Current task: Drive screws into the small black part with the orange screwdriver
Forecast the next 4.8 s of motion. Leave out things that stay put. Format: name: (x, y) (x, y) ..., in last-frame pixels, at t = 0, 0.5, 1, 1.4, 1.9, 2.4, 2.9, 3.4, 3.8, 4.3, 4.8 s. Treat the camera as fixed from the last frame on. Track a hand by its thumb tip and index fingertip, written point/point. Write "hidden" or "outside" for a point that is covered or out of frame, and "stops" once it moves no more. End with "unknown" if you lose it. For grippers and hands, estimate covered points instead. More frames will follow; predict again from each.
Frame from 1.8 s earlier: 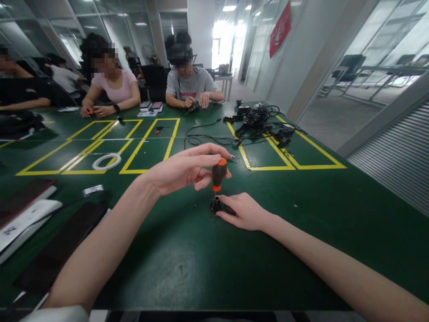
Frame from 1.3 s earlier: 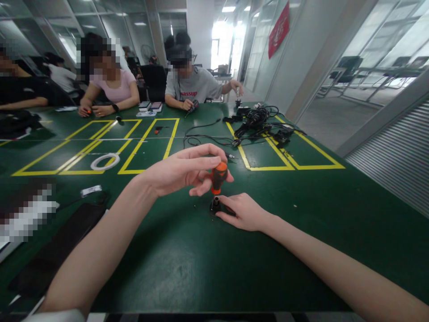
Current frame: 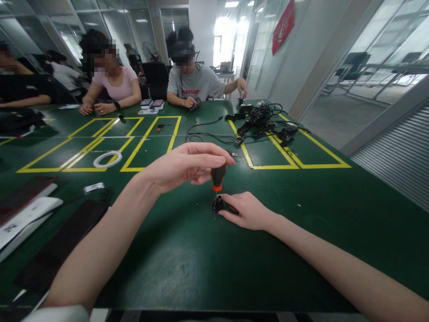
orange and black screwdriver: (218, 176) (214, 176) (216, 177) (218, 176) (217, 177) (213, 174) (216, 173) (219, 172) (221, 171) (225, 172) (228, 172)
left hand: (230, 165)/(232, 163) (230, 161)/(229, 161) (234, 163)/(232, 162) (233, 162)/(233, 157) (231, 160)/(229, 170) (237, 166)/(220, 172) (219, 169)/(230, 169) (246, 180)/(251, 170) (225, 178)/(252, 169) (242, 177)/(240, 171) (236, 181)/(258, 165)

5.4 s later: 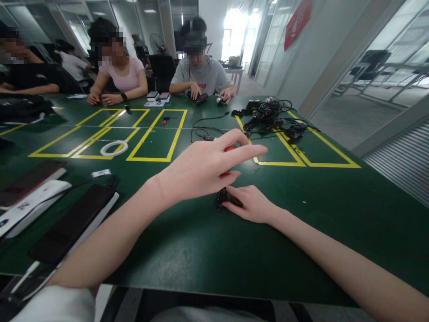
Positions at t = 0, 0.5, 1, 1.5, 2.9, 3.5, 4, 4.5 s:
left hand: (231, 168)/(262, 154) (231, 171)/(265, 156) (233, 172)/(268, 155) (232, 172)/(266, 158) (229, 172)/(273, 153) (232, 170)/(269, 154) (230, 169)/(266, 153) (245, 152)/(248, 170)
right hand: (222, 203)/(224, 200) (222, 203)/(225, 200) (222, 203)/(225, 201) (222, 203)/(225, 201) (219, 203)/(217, 193) (219, 203)/(217, 194) (220, 203)/(219, 196) (221, 203)/(221, 198)

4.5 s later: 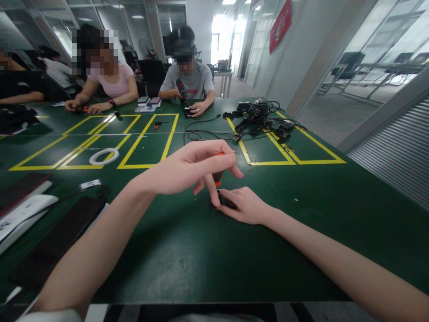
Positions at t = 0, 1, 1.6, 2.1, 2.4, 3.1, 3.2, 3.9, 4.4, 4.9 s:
orange and black screwdriver: (218, 172) (224, 170) (231, 170) (225, 169) (233, 172) (240, 169) (237, 168) (240, 172) (245, 171) (240, 172)
left hand: (234, 157)/(239, 174) (229, 189)/(210, 194) (213, 210)/(221, 190) (219, 213)/(210, 201) (215, 212)/(209, 205) (215, 210)/(210, 205) (215, 211)/(210, 204) (216, 211)/(216, 199) stops
right hand: (216, 206)/(216, 201) (215, 196)/(219, 194) (212, 190)/(215, 198) (213, 195)/(211, 192) (218, 194)/(218, 194) (221, 190)/(222, 190) (222, 189)/(221, 192) (224, 192)/(223, 192) stops

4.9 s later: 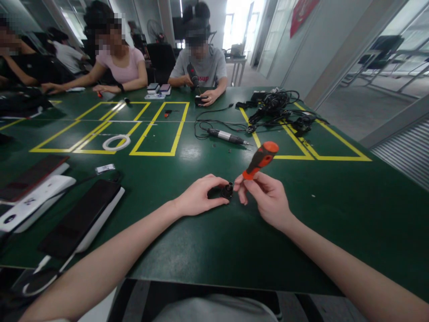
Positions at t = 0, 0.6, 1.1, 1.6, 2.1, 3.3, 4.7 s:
left hand: (228, 203)/(230, 189) (224, 205)/(232, 184) (210, 192)/(208, 194) (227, 199)/(221, 194) (227, 196)/(229, 188) stops

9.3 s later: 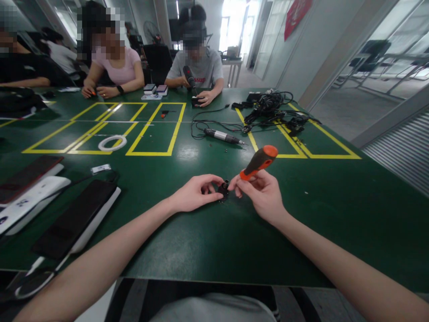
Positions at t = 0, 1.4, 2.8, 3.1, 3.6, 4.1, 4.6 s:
orange and black screwdriver: (257, 164) (259, 161) (252, 166) (248, 158) (253, 154) (252, 154) (258, 160)

